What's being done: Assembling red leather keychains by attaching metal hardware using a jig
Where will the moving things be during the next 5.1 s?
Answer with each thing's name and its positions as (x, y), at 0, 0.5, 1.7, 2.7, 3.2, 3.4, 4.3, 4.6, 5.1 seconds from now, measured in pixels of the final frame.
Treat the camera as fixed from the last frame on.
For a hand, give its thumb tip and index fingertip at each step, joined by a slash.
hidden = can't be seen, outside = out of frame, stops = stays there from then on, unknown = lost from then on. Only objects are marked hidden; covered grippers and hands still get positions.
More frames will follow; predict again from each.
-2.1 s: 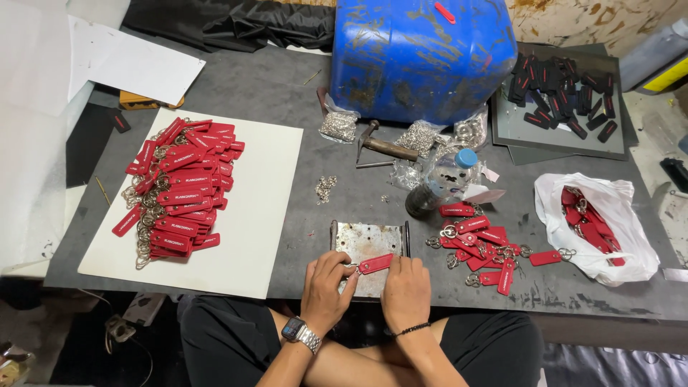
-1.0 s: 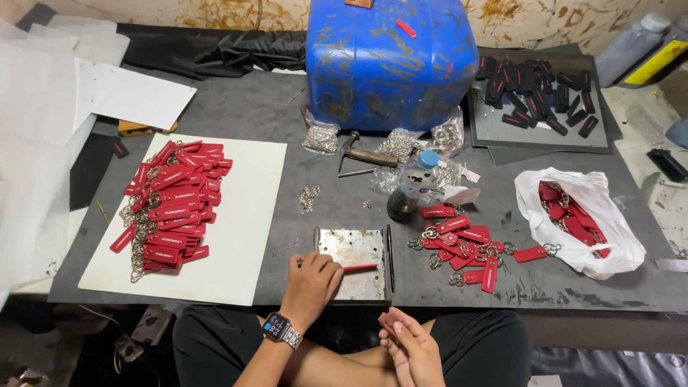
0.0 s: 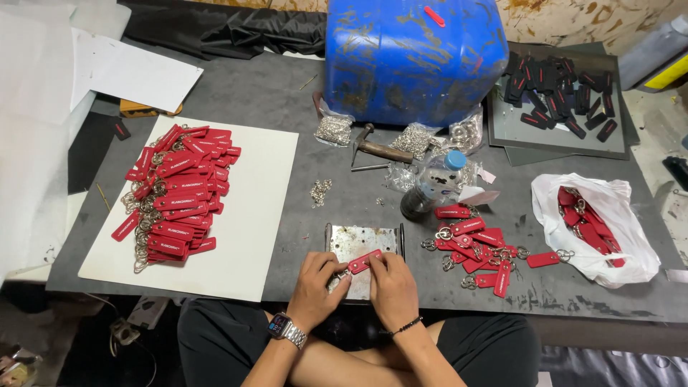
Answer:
right hand: (373, 266)/(371, 259) (365, 273)/(359, 261) (357, 271)/(355, 260) (366, 260)/(362, 252) (374, 254)/(371, 247) (355, 260)/(355, 259) (364, 274)/(360, 262) (354, 277)/(352, 264) (365, 259)/(361, 248)

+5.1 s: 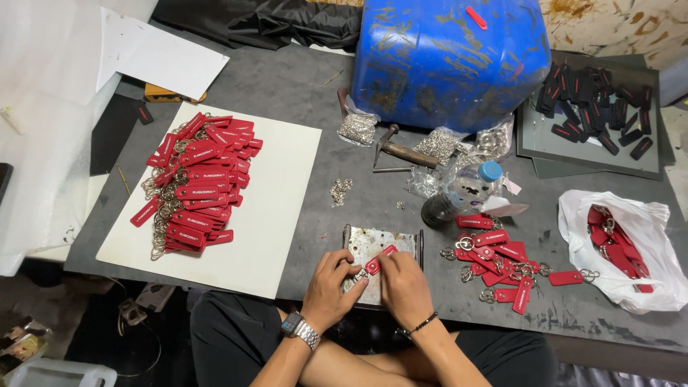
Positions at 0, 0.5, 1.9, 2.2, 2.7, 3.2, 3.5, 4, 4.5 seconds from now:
red leather keychain with metal ring: (375, 262) (373, 266) (381, 259) (380, 259) (384, 263) (385, 269) (386, 268) (387, 279) (385, 279)
small reddish-brown rubbing pad: hidden hidden hidden hidden hidden (422, 312) (420, 303) (404, 294) (405, 277)
left hand: (365, 278)/(356, 273) (365, 278)/(355, 273) (366, 278)/(356, 272) (365, 280)/(356, 273) (365, 280)/(361, 266) (361, 275)/(364, 272) (362, 279)/(365, 280) (365, 288)/(365, 285) (369, 287)/(362, 286)
right hand: (383, 265)/(380, 254) (385, 259)/(383, 250) (377, 281)/(374, 268) (404, 259)/(404, 248) (383, 294)/(378, 287) (429, 320)/(422, 309) (426, 311)/(419, 299) (408, 300)/(402, 291) (412, 284)/(409, 274)

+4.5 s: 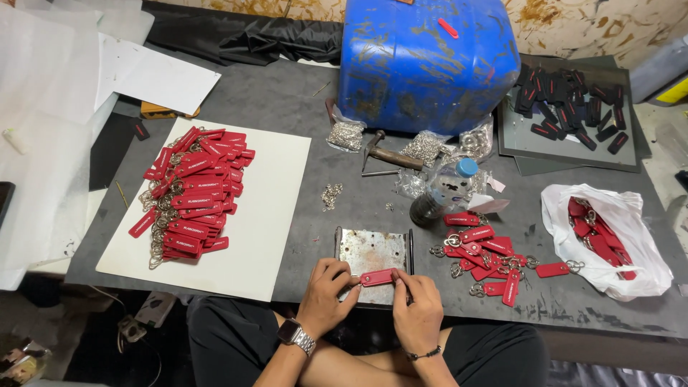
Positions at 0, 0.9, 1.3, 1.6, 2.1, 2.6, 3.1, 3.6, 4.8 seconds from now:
red leather keychain with metal ring: (375, 277) (361, 281) (376, 276) (375, 275) (369, 277) (376, 274) (362, 280) (375, 275) (373, 256)
small reddish-brown rubbing pad: (394, 274) hidden hidden hidden hidden hidden hidden hidden (402, 298)
left hand: (359, 285)/(353, 285) (358, 285)/(350, 287) (359, 284)/(350, 287) (360, 285)/(353, 286) (360, 285)/(353, 286) (359, 283)/(351, 288) (359, 285)/(351, 288) (358, 284)/(352, 287) (357, 264)/(355, 256)
right hand: (401, 281)/(398, 271) (370, 279)/(365, 271) (368, 288)/(368, 280) (389, 284)/(388, 275) (386, 277)/(383, 266) (363, 292)/(363, 283) (370, 279)/(366, 275) (373, 289)/(370, 279) (407, 304)/(401, 297)

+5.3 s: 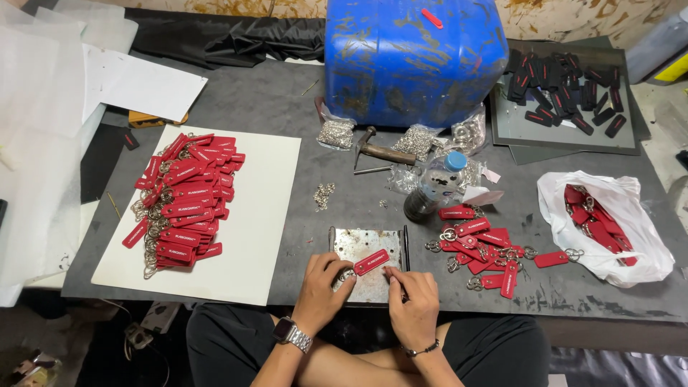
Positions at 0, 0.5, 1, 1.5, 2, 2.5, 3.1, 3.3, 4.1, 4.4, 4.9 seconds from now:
red leather keychain with metal ring: (370, 262) (367, 260) (366, 260) (366, 259) (301, 285) (249, 230) (265, 204) (265, 198) (267, 168) stops
small reddish-brown rubbing pad: (387, 272) (387, 254) (380, 248) (394, 244) (318, 278) (300, 232) (356, 293) (366, 289) (401, 282) (445, 292) (450, 304)
left hand: (353, 277)/(351, 266) (353, 278)/(349, 267) (353, 277)/(347, 267) (351, 277)/(347, 267) (272, 282)/(280, 276) (228, 245)/(223, 231) (274, 219)/(264, 204) (274, 206)/(261, 185) (351, 222)/(346, 208) (440, 254)/(437, 245) (447, 249)/(436, 256)
right hand: (394, 277)/(389, 270) (394, 259)/(387, 253) (386, 254)/(380, 245) (404, 249)/(395, 244) (326, 280)/(320, 275) (307, 236)/(302, 231) (362, 294)/(358, 288) (372, 290)/(368, 283) (410, 285)/(406, 278) (454, 299)/(450, 290) (458, 310)/(451, 301)

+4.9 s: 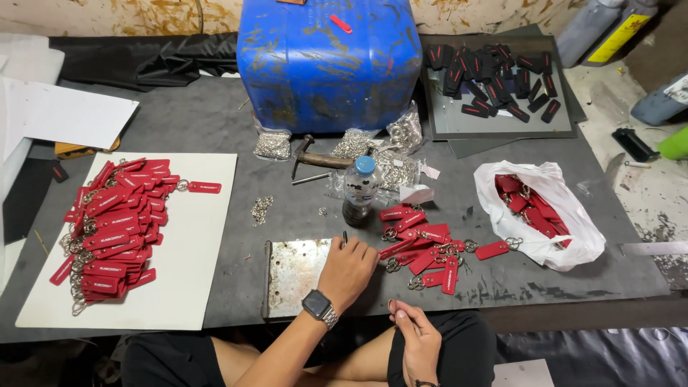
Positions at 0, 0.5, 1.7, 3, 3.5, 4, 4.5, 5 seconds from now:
red leather keychain with metal ring: (393, 249) (316, 271) (316, 274) (324, 272) stops
clear plastic bottle with blue cap: (359, 191) (359, 191) (359, 191) (359, 191) (369, 210) (341, 237) (343, 239) (360, 193)
small reddish-brown rubbing pad: (392, 306) (373, 304) (348, 269) (378, 275) (405, 270) (396, 268) (397, 274) (395, 274)
left hand: (378, 252)/(369, 261) (297, 279)/(292, 268) (293, 283)/(290, 268) (341, 228)/(331, 199) (373, 235)/(379, 190) (338, 241)/(365, 231) (340, 252)/(367, 228) (378, 211)/(361, 177)
right hand: (400, 311)/(394, 303) (379, 310)/(375, 301) (353, 275)/(352, 265) (381, 281)/(375, 273) (409, 275)/(401, 266) (395, 272)/(395, 264) (400, 273)/(396, 267) (400, 279)/(395, 274)

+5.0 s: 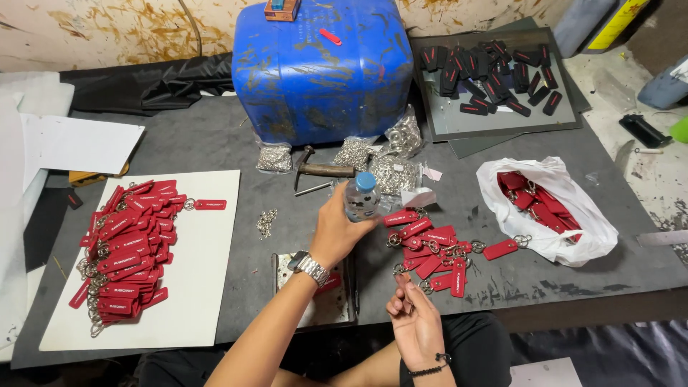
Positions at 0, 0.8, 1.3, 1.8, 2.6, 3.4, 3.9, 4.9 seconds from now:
small reddish-brown rubbing pad: (402, 279) (396, 293) (380, 300) (361, 302) (357, 295) hidden hidden hidden
left hand: (380, 218)/(360, 185) (364, 223)/(334, 182) unknown
right hand: (408, 285)/(402, 280) (402, 298)/(394, 293) (386, 304)/(379, 297) (366, 306)/(360, 302) (360, 301)/(356, 293) (317, 299)/(313, 291) (325, 296)/(317, 284) (320, 301)/(318, 290)

